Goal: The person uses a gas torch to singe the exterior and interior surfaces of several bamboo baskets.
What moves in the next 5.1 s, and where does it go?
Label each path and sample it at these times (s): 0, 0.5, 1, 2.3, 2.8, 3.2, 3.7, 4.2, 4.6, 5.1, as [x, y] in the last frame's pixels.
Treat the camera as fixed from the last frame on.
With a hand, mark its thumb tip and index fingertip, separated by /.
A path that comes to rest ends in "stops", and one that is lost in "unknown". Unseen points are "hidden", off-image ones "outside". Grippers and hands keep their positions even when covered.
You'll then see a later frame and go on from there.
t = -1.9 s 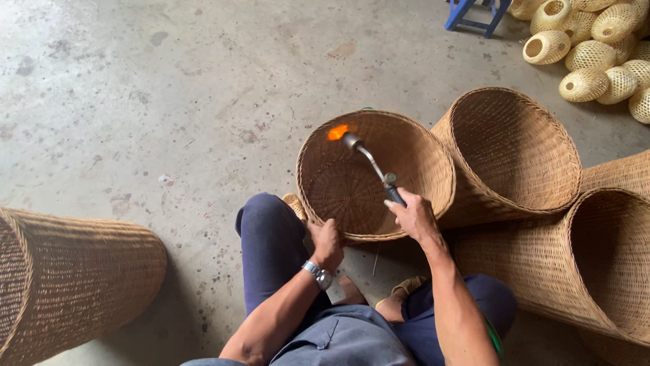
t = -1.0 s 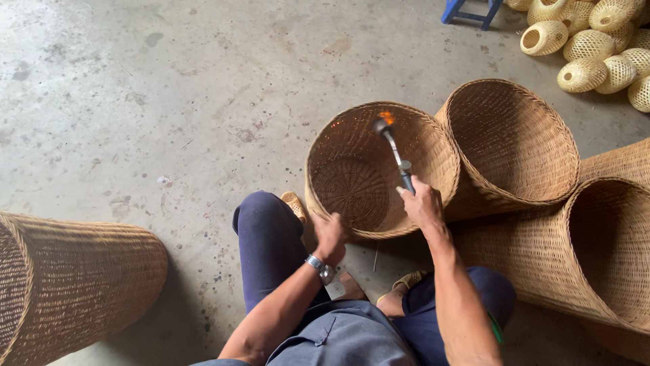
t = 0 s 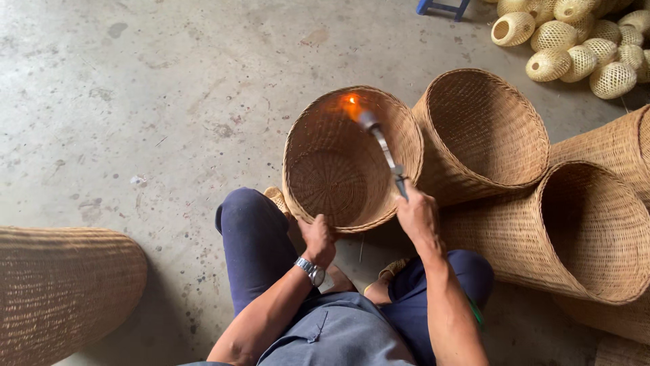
gas torch with green hose: [390, 162] [397, 150] [396, 141] [376, 145] [369, 146] [354, 152] [356, 149] [377, 139] [395, 157] [389, 148]
tall woven bamboo basket: [351, 162] [348, 155] [351, 159] [359, 154] [359, 152] [360, 151] [361, 150] [361, 149] [356, 146] [349, 135]
left hand: [316, 208]/[308, 213] [309, 191]/[285, 191] [272, 138]/[245, 127] [310, 147]/[291, 137] [311, 148]/[291, 135] [300, 147]/[291, 135] [298, 150]/[294, 136] [302, 152]/[288, 137] [289, 144]/[288, 130] [310, 177]/[278, 158]
right hand: [394, 196]/[401, 190] [411, 179]/[415, 178] [418, 151]/[416, 156] [383, 164]/[388, 167] [370, 157]/[369, 162] [366, 161]/[362, 163] [358, 161]/[355, 164] [384, 157]/[384, 161] [414, 165]/[411, 172] [412, 161]/[408, 166]

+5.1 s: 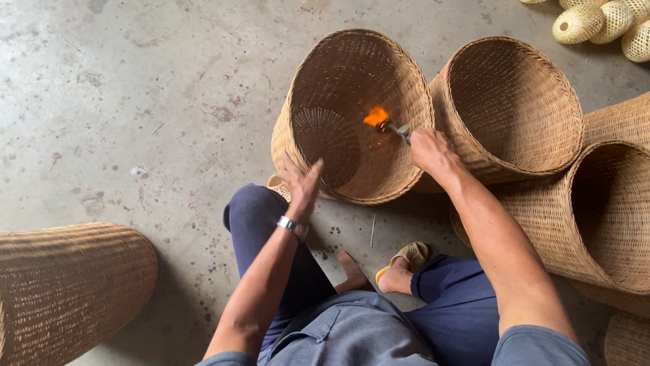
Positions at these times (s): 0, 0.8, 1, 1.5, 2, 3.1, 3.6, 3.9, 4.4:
gas torch with green hose: [399, 131] [402, 132] [403, 132] [409, 127] [412, 138] [419, 121] [412, 133] [413, 136] [409, 131]
tall woven bamboo basket: [354, 119] [342, 117] [341, 121] [345, 132] [344, 135] [348, 143] [354, 148] [353, 146] [364, 153]
left hand: [313, 166]/[278, 146] [306, 146]/[258, 148] [286, 128]/[262, 121] [327, 183]/[307, 182] [271, 137]/[250, 116] [280, 148]/[278, 139] [295, 141]/[262, 132] [291, 136]/[291, 128] [325, 179]/[289, 176]
right hand: [424, 146]/[419, 151] [427, 150]/[424, 154] [429, 148]/[426, 155] [436, 147]/[434, 154] [437, 150]/[434, 157] [455, 145]/[453, 151] [444, 149]/[441, 155] [443, 149]/[439, 156] [439, 149]/[435, 153]

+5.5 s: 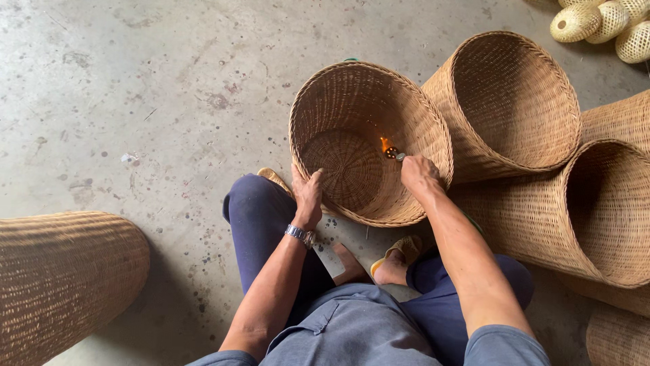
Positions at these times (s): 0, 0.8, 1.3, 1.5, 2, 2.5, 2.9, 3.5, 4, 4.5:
gas torch with green hose: [400, 157] [424, 152] [402, 149] [387, 158] [371, 163] [361, 164] [350, 159] [348, 132] [343, 133] [350, 118]
tall woven bamboo basket: [369, 145] [371, 135] [365, 129] [361, 128] [360, 125] [361, 123] [353, 117] [364, 126] stops
left hand: [319, 171]/[301, 157] [308, 149]/[299, 123] [304, 154]/[286, 120] [301, 155]/[282, 124] [297, 156]/[281, 125] [291, 153]/[277, 127] [289, 155]/[280, 129] [291, 151]/[289, 126] [290, 147]/[288, 128] [291, 142]/[295, 126]
right hand: [415, 166]/[413, 176] [455, 165]/[449, 171] [417, 167]/[420, 171] [397, 172]/[402, 175] [384, 167]/[388, 170] [375, 169]/[378, 173] [359, 166]/[358, 170] [355, 145]/[356, 150] [352, 149]/[350, 150] [354, 133]/[353, 137]

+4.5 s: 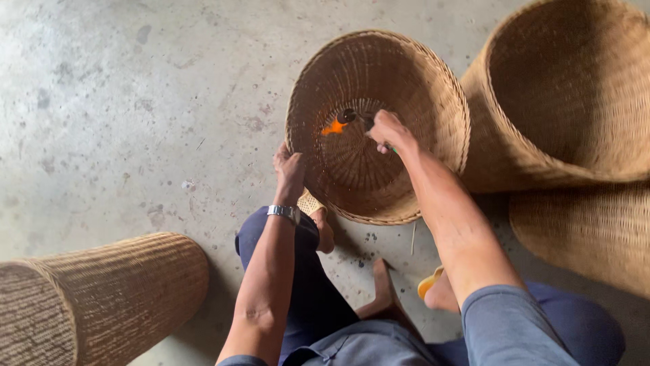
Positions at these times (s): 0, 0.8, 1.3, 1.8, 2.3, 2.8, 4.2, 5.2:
gas torch with green hose: [364, 120] [359, 117] [374, 119] [358, 109] [371, 121] [362, 109] [392, 122] [381, 142]
tall woven bamboo basket: [376, 128] [369, 129] [350, 127] [350, 124] [346, 124] [344, 125] [344, 130] [349, 142]
left hand: [300, 156]/[302, 140] [299, 154]/[296, 129] [286, 155]/[266, 133] [286, 154]/[267, 128] [288, 152]/[267, 127] [288, 153]/[266, 127] [280, 146]/[266, 113] [287, 147]/[279, 114]
right hand: [369, 136]/[370, 139] [376, 131]/[373, 137] [387, 133]/[389, 132] [372, 118]/[372, 122] [388, 128]/[391, 122] [384, 134]/[388, 124] [403, 121]/[405, 127] [381, 157]/[386, 152]

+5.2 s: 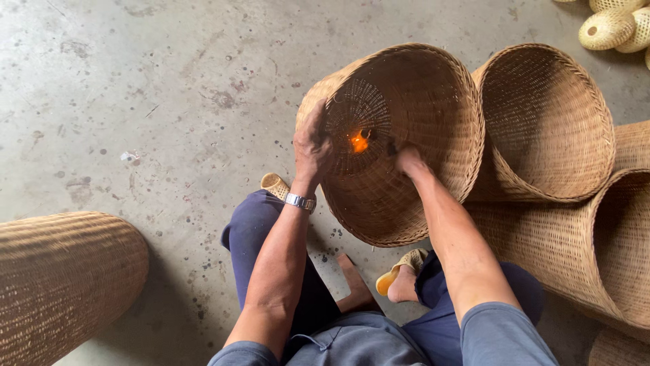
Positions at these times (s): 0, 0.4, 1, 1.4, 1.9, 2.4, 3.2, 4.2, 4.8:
gas torch with green hose: [388, 143] [408, 123] [388, 114] [381, 137] [379, 134] [372, 174] [367, 139] [416, 138] [415, 125]
right hand: [387, 158]/[390, 154] [406, 137]/[409, 129] [389, 134]/[392, 128] [376, 147]/[377, 141] [385, 151]/[392, 150] [376, 181]/[375, 176] [364, 150]/[367, 144] [424, 156]/[426, 154] [429, 159]/[437, 146]

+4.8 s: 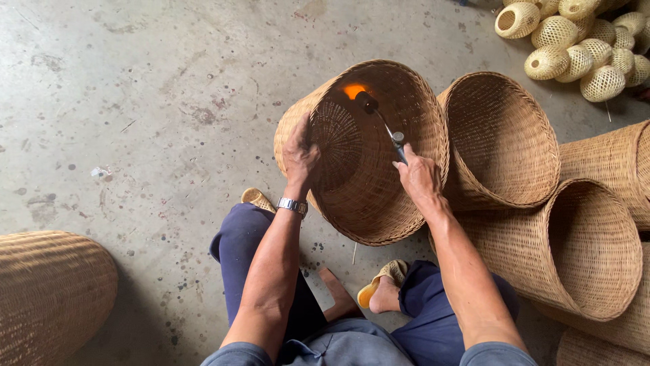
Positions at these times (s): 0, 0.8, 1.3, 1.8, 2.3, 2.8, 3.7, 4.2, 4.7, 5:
gas torch with green hose: [391, 134] [405, 164] [399, 166] [380, 184] [380, 171] [372, 174] [353, 169] [364, 157] [396, 126] [407, 142]
tall woven bamboo basket: [367, 151] [354, 134] [345, 136] [355, 134] [361, 127] [360, 140] [371, 139] [367, 142] [361, 145] [367, 159]
left hand: [308, 144]/[305, 111] [296, 145]/[282, 116] [301, 178]/[266, 167] [334, 184]/[288, 162] [337, 177]/[282, 168] [285, 143]/[264, 115] [315, 172]/[289, 135] [317, 180]/[289, 147] [317, 170]/[277, 154] [359, 211]/[349, 184]
right hand: [404, 165]/[411, 153] [422, 185]/[430, 190] [420, 178]/[415, 178] [403, 188]/[398, 188] [392, 186]/[391, 183] [386, 185]/[385, 183] [366, 175]/[364, 176] [369, 172]/[369, 173] [397, 161]/[399, 160] [421, 177]/[421, 169]

